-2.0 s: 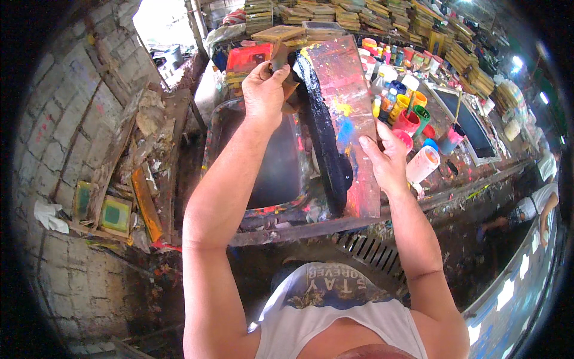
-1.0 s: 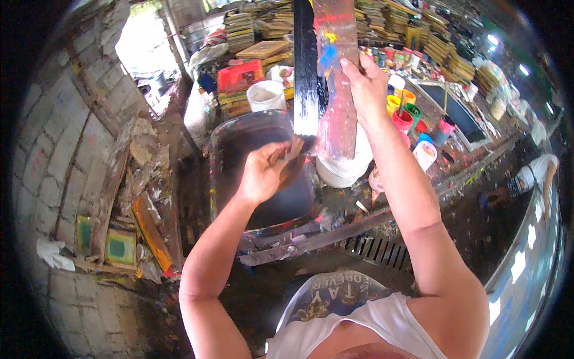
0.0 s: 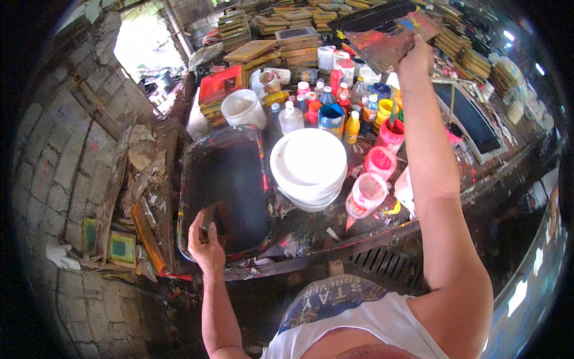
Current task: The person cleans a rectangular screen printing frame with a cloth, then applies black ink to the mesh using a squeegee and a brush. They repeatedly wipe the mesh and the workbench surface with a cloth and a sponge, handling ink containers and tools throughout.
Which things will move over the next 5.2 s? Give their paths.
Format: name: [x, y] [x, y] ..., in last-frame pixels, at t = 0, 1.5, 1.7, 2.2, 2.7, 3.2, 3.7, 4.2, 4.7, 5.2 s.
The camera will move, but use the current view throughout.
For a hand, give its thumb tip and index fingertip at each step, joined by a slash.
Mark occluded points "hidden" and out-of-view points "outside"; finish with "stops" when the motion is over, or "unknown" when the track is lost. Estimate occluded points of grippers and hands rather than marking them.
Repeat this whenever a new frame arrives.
wooden squeegee with black blade: [384, 34] [238, 91] [236, 98] stops
thin brown sponge: [213, 221] [222, 222] [223, 222] [228, 219] [245, 215] hidden hidden hidden [231, 185] hidden
left hand: [210, 225]/[200, 213] [223, 229]/[210, 220] [225, 230]/[211, 221] [228, 228]/[216, 219] [243, 225]/[237, 214] [242, 231]/[254, 210] [237, 206]/[242, 197] [241, 184]/[236, 188] [229, 190]/[226, 187] [233, 220]/[237, 197]
right hand: [415, 33]/[414, 30] [244, 80]/[244, 76] [240, 88]/[246, 85] [239, 90]/[242, 85] [263, 58]/[266, 48] [470, 183]/[477, 169] [459, 297]/[468, 291] [456, 284]/[462, 277] [455, 278]/[462, 270] [455, 286]/[462, 278]

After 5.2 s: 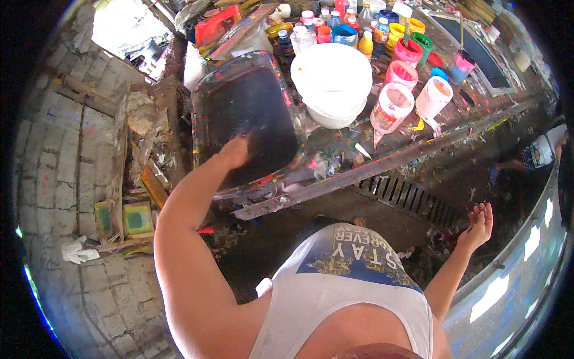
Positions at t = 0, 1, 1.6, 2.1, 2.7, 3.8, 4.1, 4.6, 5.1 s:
thin brown sponge: hidden [251, 116] [257, 130] [240, 104] [253, 120] [235, 104] [230, 99] [230, 98] [216, 94]
left hand: [251, 154]/[253, 129] [251, 119]/[253, 111] [252, 129]/[249, 126] [246, 107]/[248, 106] [260, 125]/[249, 113] [237, 113]/[245, 102] [241, 98]/[239, 101] [236, 95]/[232, 95] [227, 91]/[225, 97]
right hand: [483, 211]/[488, 203] [482, 224]/[488, 216] [484, 229]/[489, 222] [482, 228]/[488, 221] [483, 232]/[488, 225] [475, 228]/[480, 221] [475, 231]/[480, 223] [474, 228]/[480, 220] [465, 226]/[470, 218]

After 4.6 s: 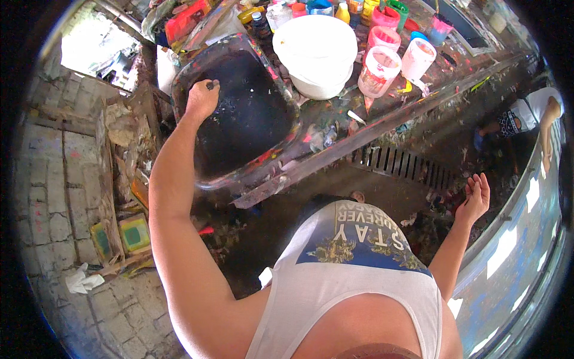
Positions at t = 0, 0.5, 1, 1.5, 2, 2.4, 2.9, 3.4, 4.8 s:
thin brown sponge: [211, 86] [196, 84] [156, 61] outside [472, 24] [468, 25] [457, 18] [454, 34] [473, 38]
left hand: [217, 82]/[212, 83] [207, 79]/[205, 86] [149, 41]/[155, 45] outside [479, 27]/[476, 19] [471, 19]/[466, 12] [459, 19]/[455, 14] [455, 39]/[456, 35] [475, 42]/[476, 39]
right hand: [478, 181]/[482, 173] [469, 180]/[472, 172] [471, 169]/[472, 161] [517, 183]/[519, 178] [526, 202]/[529, 199] [535, 161]/[536, 159] [521, 114]/[520, 111] [509, 78]/[508, 75] [505, 55]/[505, 50]

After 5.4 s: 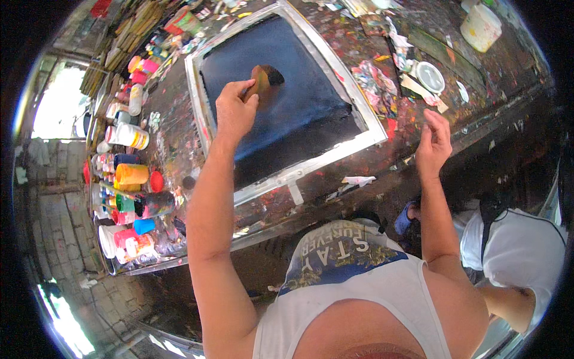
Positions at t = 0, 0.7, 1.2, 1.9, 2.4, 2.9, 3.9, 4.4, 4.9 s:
thin brown sponge: [264, 84] [250, 110] [255, 104] [298, 106] [241, 126] [256, 81] [269, 136] [249, 127] [292, 46]
left hand: [253, 96]/[251, 81] [237, 110]/[232, 98] [234, 126]/[229, 114] [213, 219]/[206, 212] [216, 223]/[207, 218] [229, 220]/[219, 211] [241, 212]/[231, 204] [240, 214]/[230, 205] [240, 217]/[231, 208]
right hand: [426, 125]/[425, 113] [279, 107]/[283, 108] [282, 96]/[288, 86] [309, 106]/[303, 98] [257, 139]/[248, 134] [258, 84]/[256, 76] [282, 144]/[272, 137] [256, 139]/[247, 132] [299, 52]/[295, 47]

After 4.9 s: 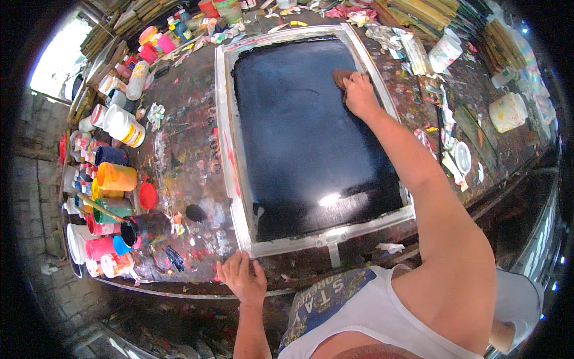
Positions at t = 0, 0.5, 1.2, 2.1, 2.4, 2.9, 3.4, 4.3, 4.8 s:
thin brown sponge: [343, 81] [304, 49] [245, 94] [291, 97] [304, 144] [269, 129] [191, 186] [212, 222] [182, 240]
left hand: [255, 263]/[246, 253] [256, 268]/[248, 258] [257, 263]/[247, 252] [257, 258]/[248, 248] [256, 260]/[247, 249] [257, 261]/[248, 251] [260, 255]/[249, 246] [201, 318]/[193, 316] [195, 327]/[188, 326]
right hand: [349, 90]/[346, 82] [308, 58]/[305, 54] [248, 97]/[251, 95] [296, 107]/[295, 99] [320, 156]/[310, 149] [283, 131]/[272, 129] [199, 178]/[184, 179] [215, 211]/[206, 214] [188, 234]/[180, 227]

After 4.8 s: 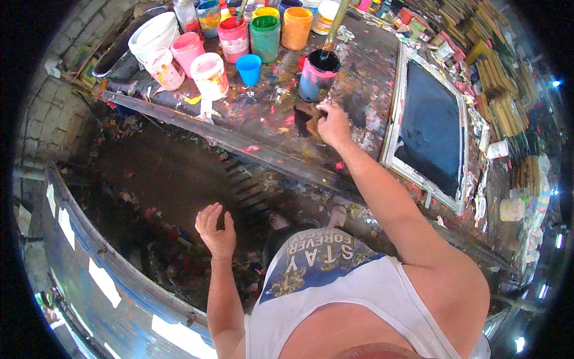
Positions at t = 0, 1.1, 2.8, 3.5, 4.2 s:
thin brown sponge: [308, 118] [354, 140] [155, 46] [160, 40] hidden
left hand: [226, 214]/[220, 207] [182, 236]/[176, 232] [77, 137]/[76, 134] [88, 94]/[89, 90] [96, 79]/[98, 75]
right hand: [323, 118]/[319, 108] [361, 138]/[355, 137] [153, 58]/[158, 44] [158, 45]/[163, 39] [157, 69]/[163, 69]

